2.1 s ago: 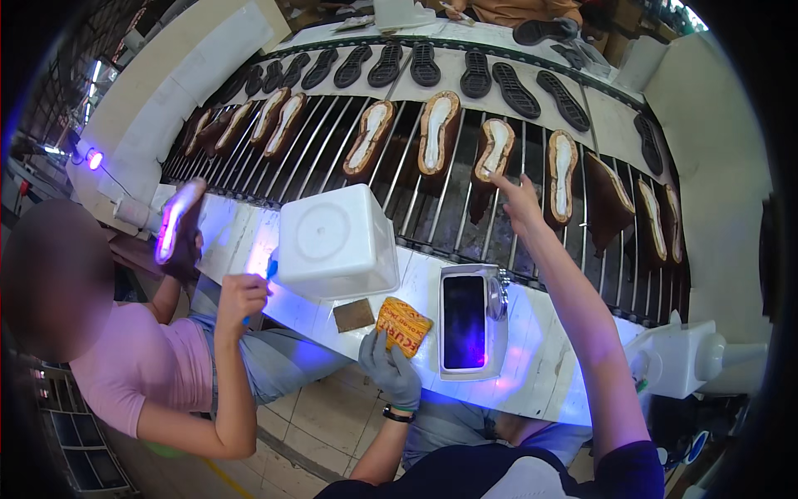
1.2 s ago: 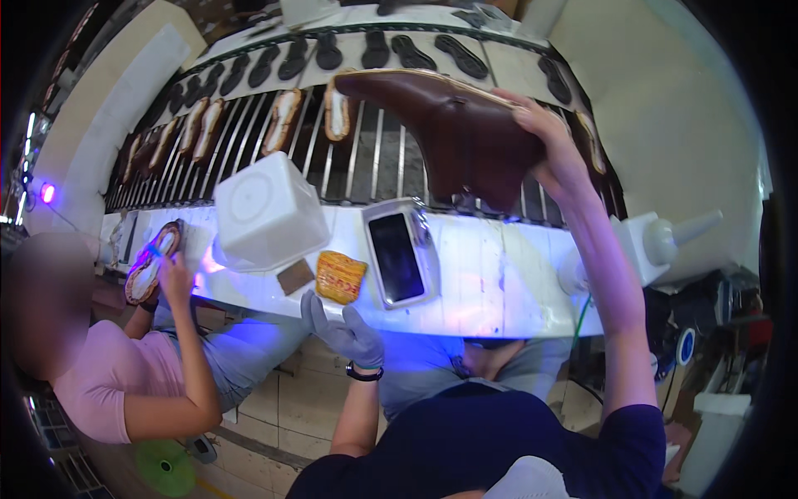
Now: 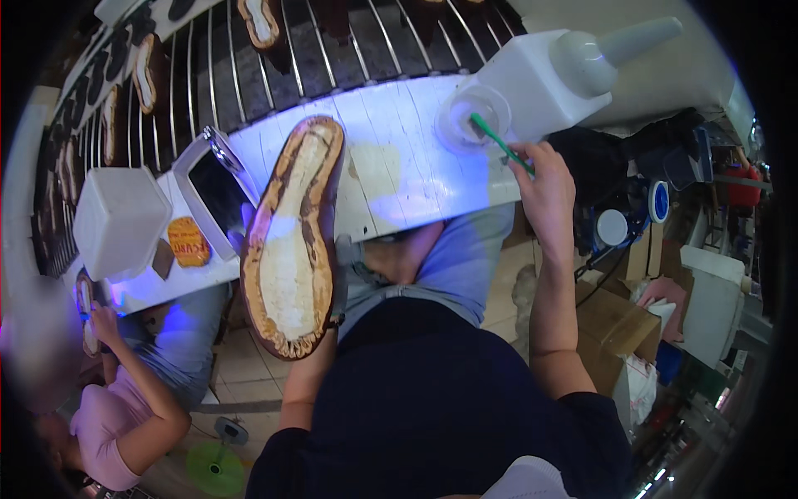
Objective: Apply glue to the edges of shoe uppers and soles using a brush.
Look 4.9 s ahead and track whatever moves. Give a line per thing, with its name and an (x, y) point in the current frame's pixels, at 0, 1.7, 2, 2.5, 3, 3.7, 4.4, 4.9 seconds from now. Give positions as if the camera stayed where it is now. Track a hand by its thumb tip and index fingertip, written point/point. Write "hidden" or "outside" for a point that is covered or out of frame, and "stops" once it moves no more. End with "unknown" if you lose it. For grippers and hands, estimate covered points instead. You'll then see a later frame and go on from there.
brown leather ankle boot: (293, 237) (361, 244) (365, 241) (363, 242) (369, 244) (373, 240) (366, 229) (356, 219)
green glue brush: (501, 143) (422, 164) (386, 280) (389, 227) (400, 189) (396, 226) (374, 222) (340, 291)
left hand: (295, 258)/(306, 229) (413, 241)/(347, 210) (393, 249)/(334, 230) (406, 240)/(344, 224) (394, 242)/(343, 235) (389, 235)/(349, 226) (383, 215)/(348, 186) (386, 278)/(352, 178)
right hand: (516, 166)/(518, 153) (459, 194)/(449, 176) (415, 283)/(411, 268) (424, 241)/(421, 227) (437, 198)/(437, 195) (432, 238)/(427, 225) (427, 222)/(423, 202) (418, 254)/(402, 232)

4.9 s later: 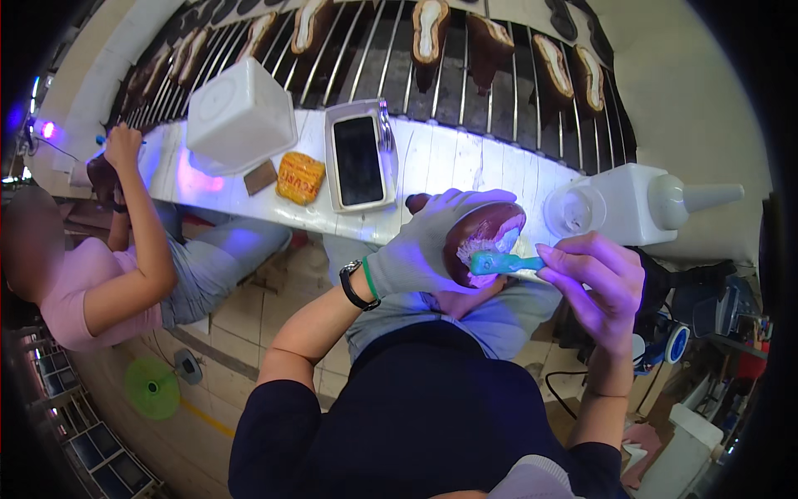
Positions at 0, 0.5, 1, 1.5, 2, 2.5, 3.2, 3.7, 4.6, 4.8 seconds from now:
brown leather ankle boot: (481, 235) (479, 192) (468, 173) (443, 214) (443, 214) (443, 214) (443, 214) (443, 214) (468, 202) (475, 200)
green glue brush: (509, 263) (511, 214) (544, 203) (580, 204) (608, 195) (584, 195) (569, 211) (564, 210) (591, 215) (600, 218)
left hand: (488, 288)/(501, 202) (464, 246)/(496, 189) (463, 221)/(471, 176) (528, 223)/(539, 168) outside/(629, 472) (561, 420)/(584, 419) (532, 359)/(596, 354) (531, 328)/(576, 337) (492, 176)/(460, 171) (496, 176)/(464, 173)
right hand: (543, 272)/(549, 249) (551, 222)/(554, 204) (560, 216)/(559, 216) (585, 218)/(577, 216) (569, 203)/(558, 197) (564, 212)/(554, 204) (557, 229)/(548, 218) (569, 228)/(554, 222) (593, 246)/(593, 237) (600, 250)/(602, 239)

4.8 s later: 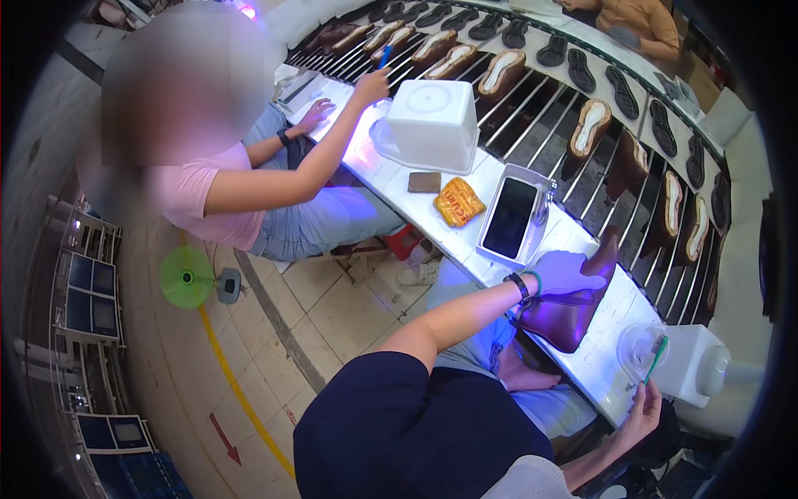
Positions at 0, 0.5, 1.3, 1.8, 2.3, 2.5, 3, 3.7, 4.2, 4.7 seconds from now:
brown leather ankle boot: (572, 299) (575, 290) (538, 273) (529, 275) (558, 288) (580, 301) (596, 311) (598, 316) (598, 318) (592, 328)
green glue brush: (655, 361) (647, 360) (649, 357) (633, 353) (661, 340) (637, 324) (636, 317) (671, 281) (670, 282) (647, 320)
left hand: (599, 287)/(574, 273) (569, 266)/(598, 267) (538, 266)/(553, 269) (529, 265)/(544, 272) (560, 246)/(583, 266) (589, 257)/(601, 268) (608, 299)/(620, 274) (594, 344)/(615, 269) (597, 337)/(618, 276) (609, 318)/(619, 295)
right hand: (642, 387)/(648, 379) (634, 389)/(643, 383) (642, 379)/(646, 380) (631, 379)/(634, 381) (650, 363)/(652, 357) (643, 354)/(648, 343) (643, 344)/(651, 337) (679, 315)/(684, 310) (680, 319)/(686, 313) (668, 345)/(675, 340)

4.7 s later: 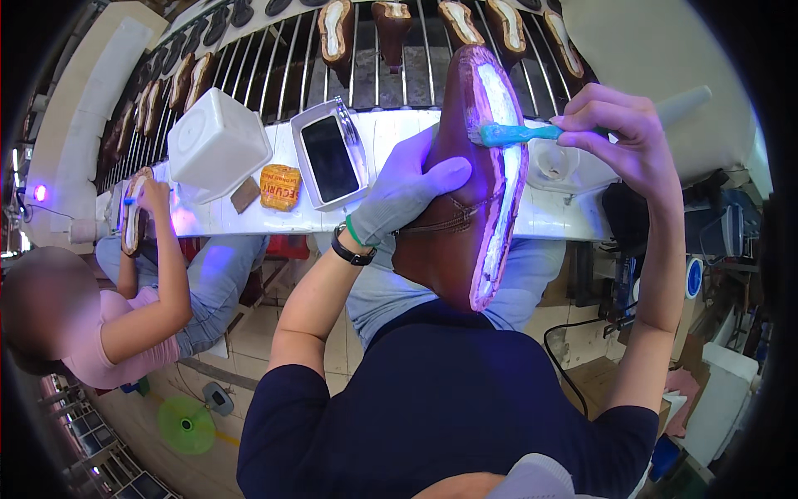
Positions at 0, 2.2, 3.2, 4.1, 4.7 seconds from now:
brown leather ankle boot: (469, 187) (472, 248) (471, 234) (445, 183) (427, 145)
green glue brush: (520, 133) (513, 222) (512, 189) (605, 145) (526, 186)
left hand: (470, 166)/(472, 134) (487, 200)/(511, 196) (508, 223)/(525, 186) (455, 148)/(447, 140) (429, 199)/(397, 146)
right hand: (567, 139)/(570, 129) (542, 209)/(537, 189) (549, 176)/(550, 162) (617, 166)/(613, 157) (529, 205)/(524, 203)

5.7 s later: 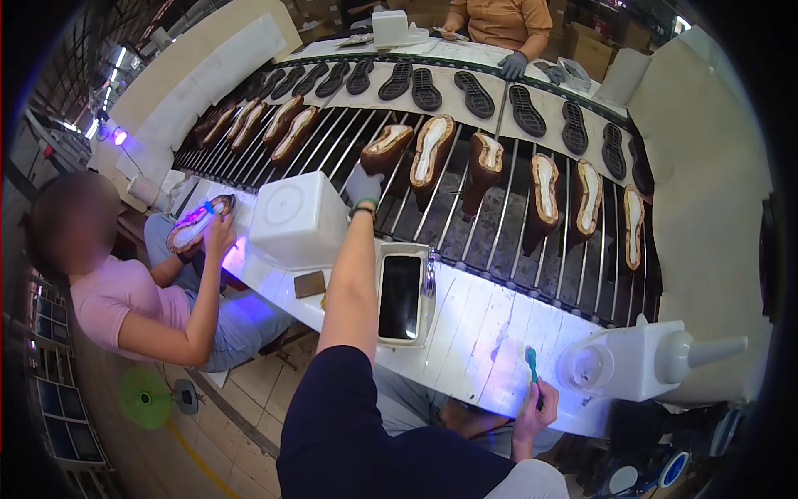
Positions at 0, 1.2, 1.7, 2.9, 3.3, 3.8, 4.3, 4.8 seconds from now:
brown leather ankle boot: (483, 171) (494, 177) (526, 167) (451, 391) (472, 406) (481, 402) stops
green glue brush: (534, 372) (531, 380) (532, 378) (589, 376) (596, 378) (509, 410) (545, 351) (548, 351)
left hand: (389, 170)/(371, 157) (495, 142)/(503, 155) (504, 118)/(515, 133) (470, 409)/(454, 374) (501, 418)/(481, 394) (490, 405)/(474, 386) (490, 403)/(479, 388) (494, 405)/(481, 389)
right hand: (537, 389)/(541, 382) (534, 395)/(540, 390) (534, 394)/(541, 389) (593, 392)/(589, 396) (589, 391)/(585, 384) (517, 426)/(523, 418) (555, 373)/(557, 373) (554, 376)/(554, 375)

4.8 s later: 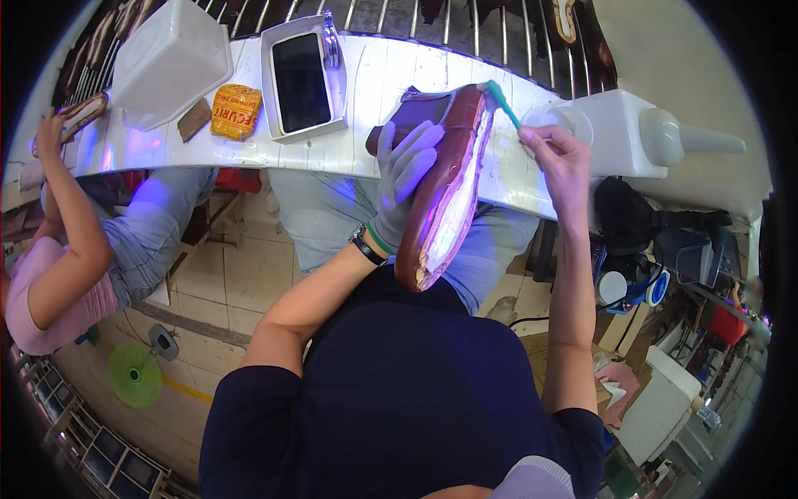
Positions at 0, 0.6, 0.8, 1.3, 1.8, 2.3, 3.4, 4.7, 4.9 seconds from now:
brown leather ankle boot: (439, 185) (439, 177) (443, 175) (461, 173) (472, 134) (467, 92) (382, 130) (470, 147) (465, 148)
green glue brush: (505, 106) (466, 229) (498, 158) (496, 220) (544, 149) (521, 117) (567, 146) (528, 40) (526, 99)
left hand: (456, 181)/(434, 152) (462, 176)/(439, 128) (463, 169)/(444, 122) (477, 194)/(485, 113) (427, 196)/(455, 85) (438, 146)/(475, 92) (348, 83)/(386, 81) (479, 146)/(460, 74) (474, 122)/(471, 79)
right hand: (522, 135)/(521, 137) (496, 238)/(498, 220) (517, 196)/(520, 184) (525, 229)/(535, 203) (572, 167)/(580, 141) (581, 131)/(590, 117) (574, 166)/(560, 157) (570, 75)/(573, 72) (572, 122)/(580, 113)

